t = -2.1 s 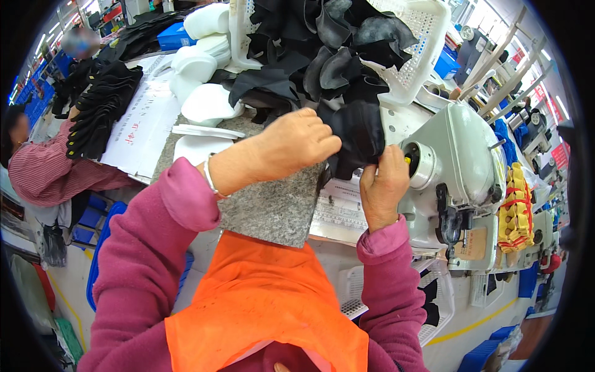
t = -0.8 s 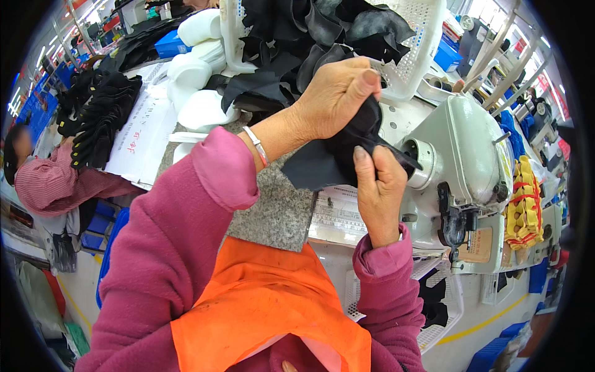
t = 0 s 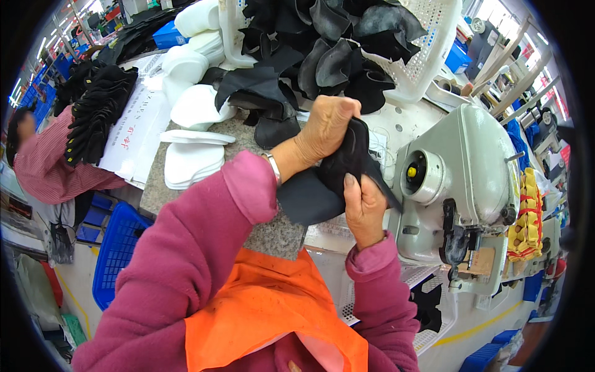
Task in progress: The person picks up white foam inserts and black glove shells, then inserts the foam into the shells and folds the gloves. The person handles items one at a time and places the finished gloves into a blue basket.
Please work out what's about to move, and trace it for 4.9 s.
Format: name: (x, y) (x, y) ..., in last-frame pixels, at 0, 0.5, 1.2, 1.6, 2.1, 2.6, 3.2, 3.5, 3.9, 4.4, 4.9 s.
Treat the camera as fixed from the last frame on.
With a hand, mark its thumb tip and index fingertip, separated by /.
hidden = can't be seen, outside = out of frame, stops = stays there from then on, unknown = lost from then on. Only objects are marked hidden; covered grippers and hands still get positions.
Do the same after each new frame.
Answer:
black padded glove shell: (344, 165) (347, 164) (355, 159) (356, 162) (358, 166) (362, 169) (361, 168) (361, 166) (357, 163) (368, 166) (365, 172)
left hand: (353, 99)/(350, 124) (357, 94)/(361, 119) (337, 127)/(337, 149) (344, 132)/(340, 150) (337, 152)/(335, 154) (336, 148)/(333, 153) (334, 147)/(336, 145) (342, 136)/(336, 142) (354, 115)/(337, 133) (357, 113)/(338, 131) (364, 114)/(345, 135)
right hand: (345, 175)/(355, 194) (346, 184)/(352, 193) (357, 179)/(364, 196) (369, 176)/(383, 206) (370, 184)/(381, 210) (375, 192)/(376, 209) (370, 190)/(368, 202) (363, 189)/(362, 204) (353, 185)/(369, 217) (361, 187)/(367, 213) (358, 191)/(363, 214)

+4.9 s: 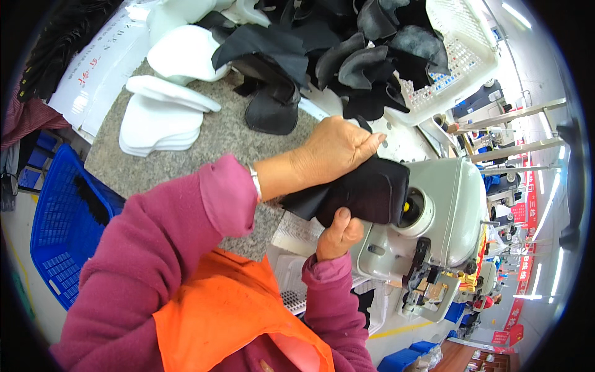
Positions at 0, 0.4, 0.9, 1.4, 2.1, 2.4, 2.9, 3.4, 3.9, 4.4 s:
black padded glove shell: (361, 192) (360, 193) (361, 197) (361, 198) (370, 206) (362, 203) (361, 190) (357, 188) (354, 182) (354, 180)
left hand: (388, 138)/(355, 148) (378, 135)/(352, 149) (381, 142)/(358, 155) (374, 147)/(370, 147) (385, 145)/(363, 153) (380, 145)/(356, 159) (365, 136)/(342, 153) (357, 139)/(333, 158) (350, 140)/(330, 157) (349, 138)/(329, 156)
right hand: (345, 205)/(338, 225) (341, 211)/(334, 234) (340, 215)/(333, 235) (345, 218)/(339, 238) (354, 231)/(341, 247) (340, 225)/(333, 246) (351, 210)/(342, 219) (354, 205)/(346, 229) (352, 199)/(343, 219) (348, 201)/(342, 218)

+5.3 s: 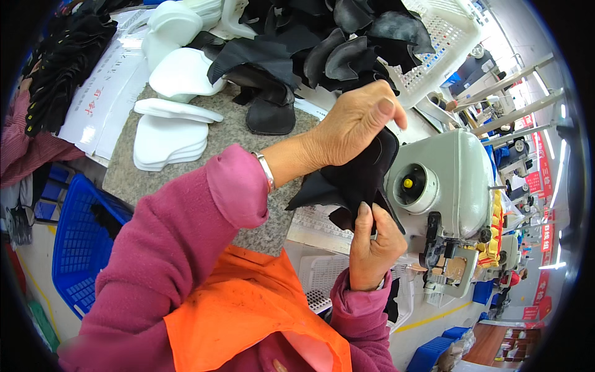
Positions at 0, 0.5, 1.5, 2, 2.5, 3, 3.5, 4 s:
black padded glove shell: (356, 177) (358, 186) (352, 180) (349, 180) (352, 180) (365, 300) (277, 337) (281, 333)
left hand: (391, 103)/(393, 124) (404, 114)/(386, 138) (394, 96)/(380, 137) (401, 104)/(380, 143) (418, 116)/(393, 132) (433, 300)/(414, 236) (275, 347)/(244, 325) (247, 352)/(248, 350)
right hand: (364, 207)/(368, 207) (389, 234)/(404, 224) (366, 175)/(386, 185) (365, 178)/(382, 191) (374, 172)/(394, 182) (449, 260)/(463, 224) (331, 334)/(341, 277) (295, 335)/(325, 262)

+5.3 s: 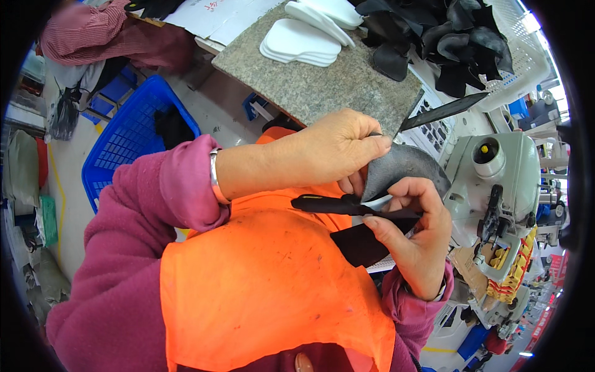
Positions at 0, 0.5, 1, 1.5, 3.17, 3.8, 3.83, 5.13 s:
black padded glove shell: (377, 206) (367, 211) (356, 210) (361, 204) (362, 208) (357, 200) (356, 203) (363, 243)
left hand: (396, 140)/(378, 162) (384, 184)/(350, 193) (369, 174)/(347, 184) (371, 168)/(359, 192) (341, 219)/(340, 200) (342, 223)/(336, 195) (342, 223)/(336, 195) (346, 228)/(345, 215)
right hand: (374, 215)/(387, 211) (370, 207)/(373, 199) (365, 210)/(370, 203) (369, 204)/(371, 200) (382, 208)/(383, 198) (389, 220)/(383, 195) (387, 220)/(380, 196) (363, 220)/(372, 210)

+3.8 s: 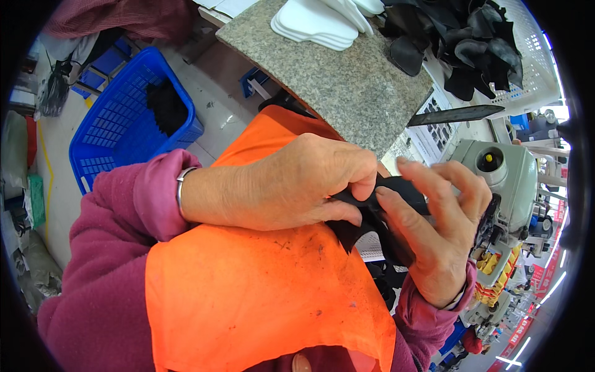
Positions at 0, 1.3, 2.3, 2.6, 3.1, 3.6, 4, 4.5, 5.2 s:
black padded glove shell: (372, 203) (376, 245) (383, 205) (363, 221) (360, 214) (359, 214) (368, 214) (373, 208) (374, 206)
left hand: (355, 222)/(354, 194) (360, 228)/(358, 214) (357, 213)/(365, 185) (371, 203)/(351, 196) (364, 183)/(352, 187) (368, 184)/(351, 188) (363, 199)/(350, 192) (354, 194)/(373, 177) (351, 186)/(379, 185)
right hand: (401, 222)/(398, 198) (378, 221)/(387, 211) (381, 218)/(407, 201) (374, 217)/(383, 212) (375, 213)/(383, 206) (373, 199)/(388, 198) (383, 195)/(392, 192) (398, 194)/(407, 187) (401, 189)/(412, 184)

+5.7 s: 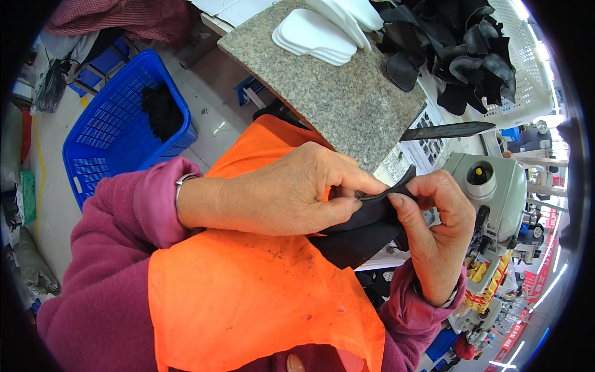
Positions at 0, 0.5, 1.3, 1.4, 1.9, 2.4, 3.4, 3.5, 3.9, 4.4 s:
black padded glove shell: (370, 216) (372, 200) (367, 183) (365, 186) (356, 140) (338, 166) (311, 211) (310, 212) (307, 200) (315, 215)
left hand: (353, 206)/(381, 195) (350, 191)/(368, 184) (338, 185)/(346, 178) (346, 184)/(351, 177) (328, 130)/(349, 127) (355, 121)/(399, 124) (362, 196)/(357, 186) (360, 197)/(355, 187) (392, 186)/(369, 183) (342, 202)/(339, 178)
right hand: (397, 199)/(410, 194) (394, 182)/(398, 183) (378, 168)/(380, 168) (387, 168)/(390, 151) (378, 176)/(376, 160) (380, 199)/(386, 186) (375, 211)/(377, 203) (376, 212)/(377, 203) stops

